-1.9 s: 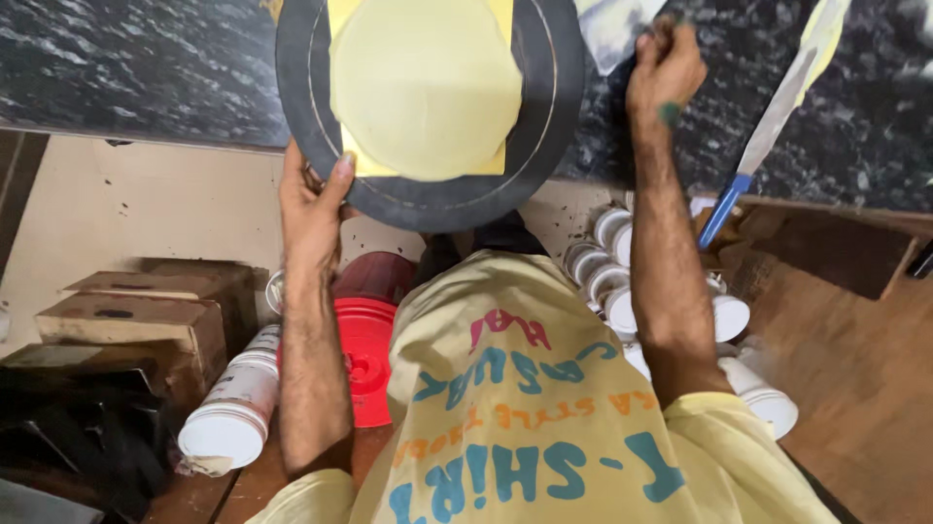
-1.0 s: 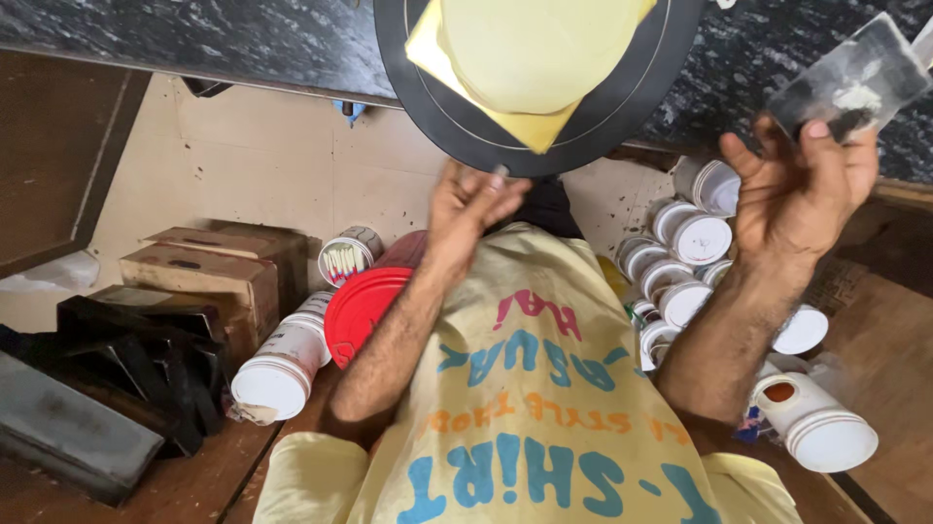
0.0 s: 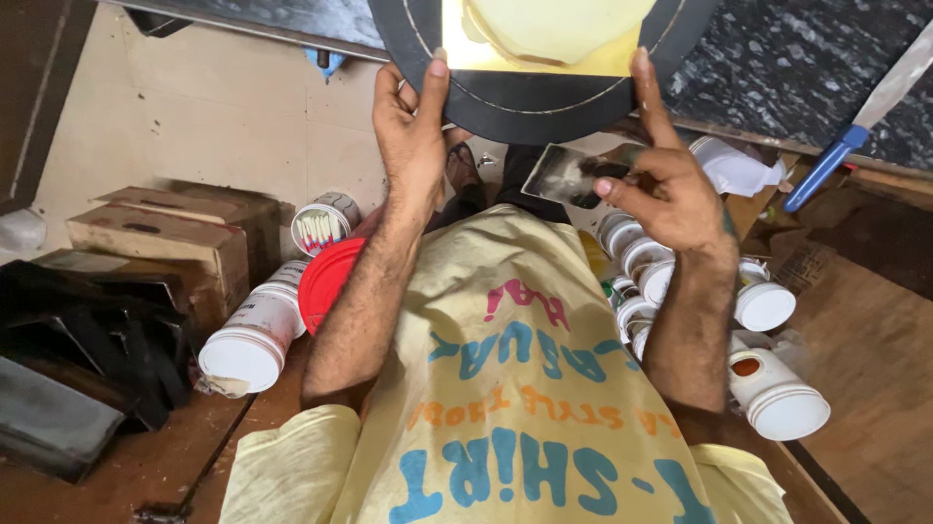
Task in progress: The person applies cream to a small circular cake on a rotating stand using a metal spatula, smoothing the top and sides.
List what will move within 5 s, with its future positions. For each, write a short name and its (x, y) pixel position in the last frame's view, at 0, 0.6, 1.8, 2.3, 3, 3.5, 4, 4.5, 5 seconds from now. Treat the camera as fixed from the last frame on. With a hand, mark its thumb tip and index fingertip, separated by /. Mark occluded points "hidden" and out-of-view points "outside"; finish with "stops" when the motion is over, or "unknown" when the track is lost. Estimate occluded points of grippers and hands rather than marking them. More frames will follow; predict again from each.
round dark cake turntable: (539, 12) (524, 21) (526, 39) (520, 36) (534, 38) (538, 33) (541, 36) (550, 1) outside
yellow frosted cake on gold board: (551, 17) (538, 21) (527, 37) (518, 33) (518, 30) (523, 28) (519, 27) outside outside
clear rectangular scraper: (580, 176) (708, 68) (672, 66) (671, 70) (664, 79) (664, 84) (659, 86) (651, 96) (794, 101)
left hand: (437, 64)/(433, 64) (540, 202)/(539, 160) (513, 243)/(533, 181) (523, 225)/(524, 167) (454, 174)/(431, 104) (467, 180)/(445, 104) (448, 163)/(422, 88) (488, 186)/(481, 112) (488, 92)/(472, 61)
right hand: (598, 190)/(631, 198) (716, 110)/(721, 84) (671, 96)/(682, 72) (668, 97)/(681, 72) (662, 120)/(678, 92) (656, 134)/(676, 102) (650, 137)/(668, 106) (669, 149)/(683, 122) (770, 118)/(774, 113)

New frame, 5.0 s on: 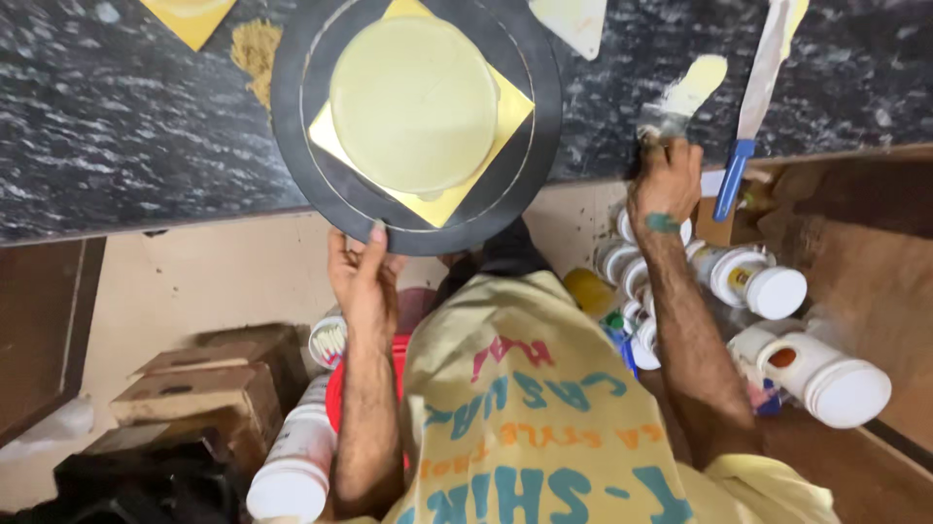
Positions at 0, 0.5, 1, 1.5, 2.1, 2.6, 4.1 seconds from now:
round dark cake turntable: (417, 111) (388, 122) (408, 164) (408, 165) (425, 173) (429, 172) (429, 119)
yellow frosted cake on gold board: (414, 105) (374, 153) (388, 161) (373, 161) (385, 167) (387, 165) (425, 116)
white triangular serrated icing comb: (573, 20) (555, 50) (662, 120) (522, 178) (525, 192) (524, 192) (632, 101)
left hand: (380, 231)/(361, 210) (352, 237)/(335, 219) (266, 137)/(264, 122) (271, 118)/(282, 116) (395, 290)/(367, 235) (437, 317)/(421, 249) (413, 244)/(396, 221)
right hand: (650, 145)/(652, 139) (556, 65)/(597, 45) (654, 107)/(653, 121) (534, 194)/(545, 175) (550, 222)/(563, 204) (551, 227)/(565, 209) (652, 140)/(650, 116)

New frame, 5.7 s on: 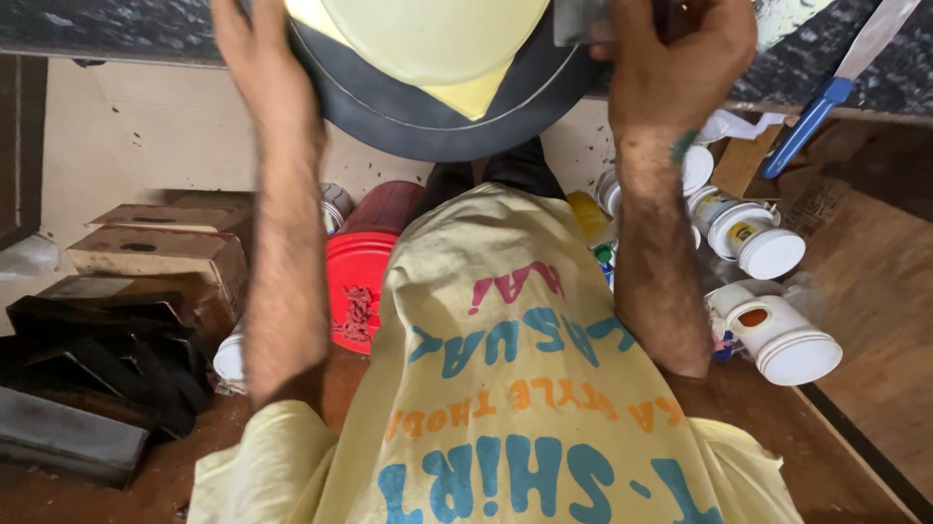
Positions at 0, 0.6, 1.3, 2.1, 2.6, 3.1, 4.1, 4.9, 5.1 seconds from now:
round dark cake turntable: (437, 29) (432, 36) outside (447, 37) (451, 22) (442, 14) (437, 12) (443, 8) (441, 3)
yellow frosted cake on gold board: (430, 23) (428, 32) outside (392, 12) (393, 0) outside outside outside outside
clear rectangular scraper: (580, 22) (554, 38) (573, 46) (594, 56) (589, 49) (587, 43) (612, 56) (641, 51) (639, 38)
left hand: outside (400, 177)/(353, 105) (410, 207)/(398, 162) (375, 166)/(337, 103) (388, 175)/(361, 109) (392, 182)/(364, 114) (380, 174)/(342, 99) (389, 182)/(358, 107) (386, 177)/(354, 102)
right hand: outside outside/(616, 5) outside (624, 110)/(628, 107) (615, 109)/(632, 81) (604, 104)/(620, 87) (605, 108)/(623, 87) (640, 99)/(657, 77) (629, 117)/(645, 86)

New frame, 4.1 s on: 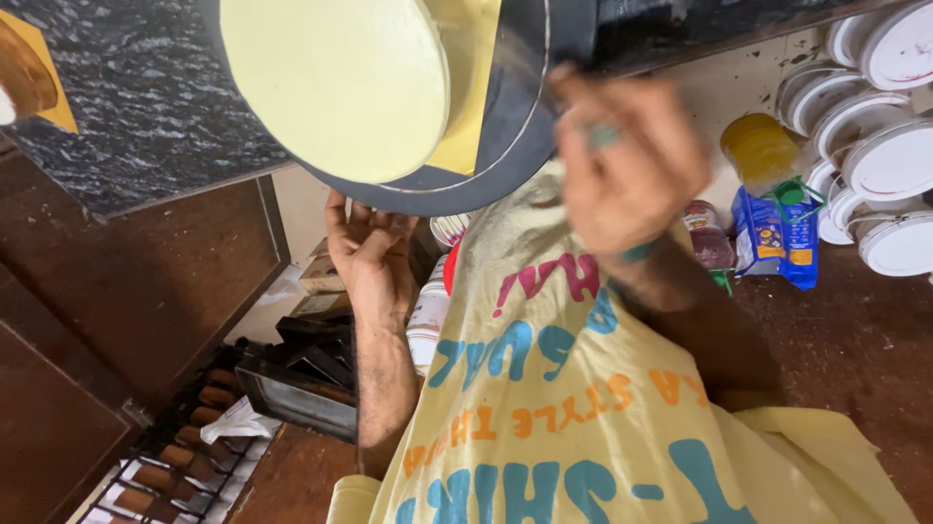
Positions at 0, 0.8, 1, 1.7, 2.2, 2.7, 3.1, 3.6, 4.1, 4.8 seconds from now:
round dark cake turntable: (401, 58) (403, 54) (402, 47) (391, 47) (391, 44) (390, 47) (393, 43) (393, 41) (395, 37) (370, 28)
yellow frosted cake on gold board: (343, 70) (348, 73) (348, 64) (340, 58) (345, 59) (344, 63) (344, 55) (344, 53) (345, 48) (321, 41)
clear rectangular scraper: (528, 65) (556, 44) (541, 34) (484, 67) (497, 60) (522, 57) (483, 73) (481, 73) (478, 73) hidden
left hand: (394, 231)/(347, 176) (403, 235)/(360, 178) (401, 231)/(357, 174) (404, 235)/(364, 174) (397, 235)/(354, 175) (397, 236)/(352, 180) (407, 231)/(369, 173) stops
right hand: (548, 123)/(551, 98) (590, 95)/(590, 69) (579, 124)/(574, 88) (547, 118)/(550, 84) (547, 117)/(551, 87) (557, 121)/(558, 94) (564, 122)/(567, 94) (555, 128)/(552, 112) (553, 125)/(553, 87) outside

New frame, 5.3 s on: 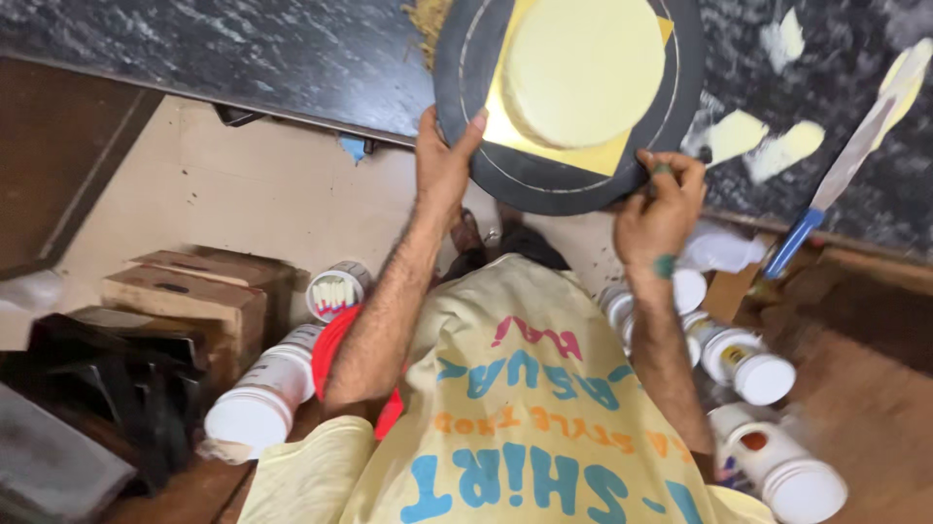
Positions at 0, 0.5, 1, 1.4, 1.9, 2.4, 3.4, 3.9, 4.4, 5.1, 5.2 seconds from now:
round dark cake turntable: (569, 84) (620, 102) (620, 102) (620, 102) (620, 102) (620, 102) (620, 102) (620, 102) (620, 102) (505, 65) (504, 65)
yellow frosted cake on gold board: (583, 65) (451, 75) outside outside outside outside hidden hidden hidden hidden hidden
yellow frosted cake on gold board: hidden outside outside outside outside outside (439, 28) (442, 25) (502, 55) (516, 52) (517, 54)
clear rectangular scraper: hidden hidden outside outside outside (622, 81) (653, 123) stops
metal spatula with blue handle: (843, 169) (843, 169) (843, 169) (843, 169) (843, 169) (843, 169) (717, 187) (809, 215) (814, 170) (709, 65) (728, 65)
left hand: (478, 118)/(458, 101) (388, 151)/(401, 138) outside outside outside outside (424, 132)/(397, 85) (434, 137)/(411, 90) (454, 139)/(429, 93) (459, 152)/(389, 113) (427, 134)/(370, 107)
right hand: (653, 194)/(634, 166) (605, 174)/(568, 138) outside outside outside (673, 20)/outside (713, 253)/(719, 249) (754, 276)/(786, 241) (761, 245)/(747, 242) (667, 107)/(664, 117) (691, 105)/(670, 120)

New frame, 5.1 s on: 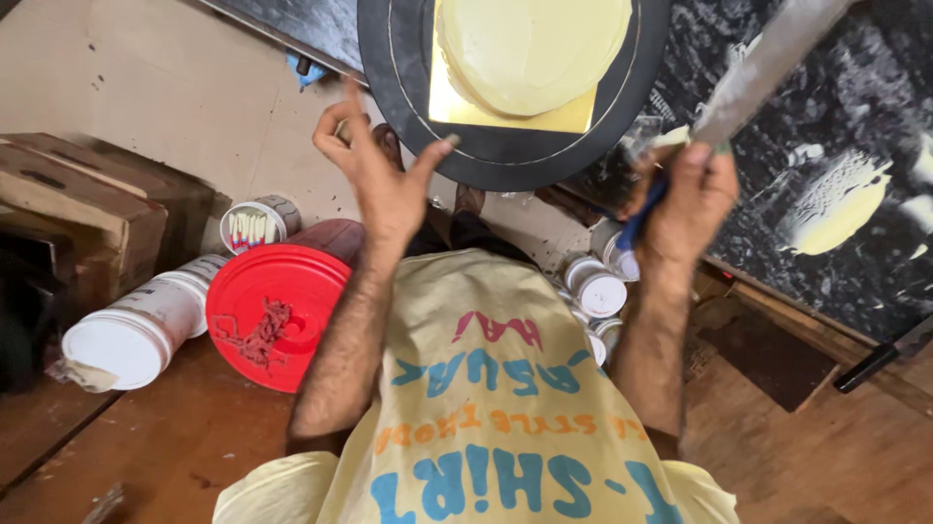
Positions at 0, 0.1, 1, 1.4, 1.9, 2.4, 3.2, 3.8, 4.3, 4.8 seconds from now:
round dark cake turntable: (513, 47) (509, 45) (519, 43) (527, 34) (525, 44) (525, 42) (518, 37) (490, 58) (501, 33) (492, 57)
yellow frosted cake on gold board: (531, 36) (527, 36) (526, 49) (544, 40) (531, 49) (540, 48) (521, 38) (473, 58) (502, 33) (497, 62)
clear rectangular scraper: (649, 146) (649, 146) (649, 146) (649, 146) (649, 146) (649, 146) (649, 146) (649, 146) (633, 123) (642, 130)
metal spatula with blue handle: (736, 102) (759, 110) (616, 104) (587, 112) (614, 108) (600, 109) (799, 140) (741, 171) stops
left hand: (456, 145)/(380, 87) (421, 118)/(352, 70) (399, 53)/(388, 35) (462, 128)/(447, 108) (469, 142)/(459, 139) (522, 210)/(502, 168) (436, 109)/(429, 100) (416, 97)/(413, 89) (461, 143)/(459, 131) (461, 183)/(452, 139)
right hand: (689, 140)/(681, 148) (720, 148)/(692, 156) (632, 181)/(634, 143) (613, 201)/(614, 161) (634, 191)/(639, 152) (616, 201)/(617, 155) (739, 195)/(757, 178) (591, 153)/(638, 168) (587, 153)/(633, 154) (581, 160)/(633, 146)

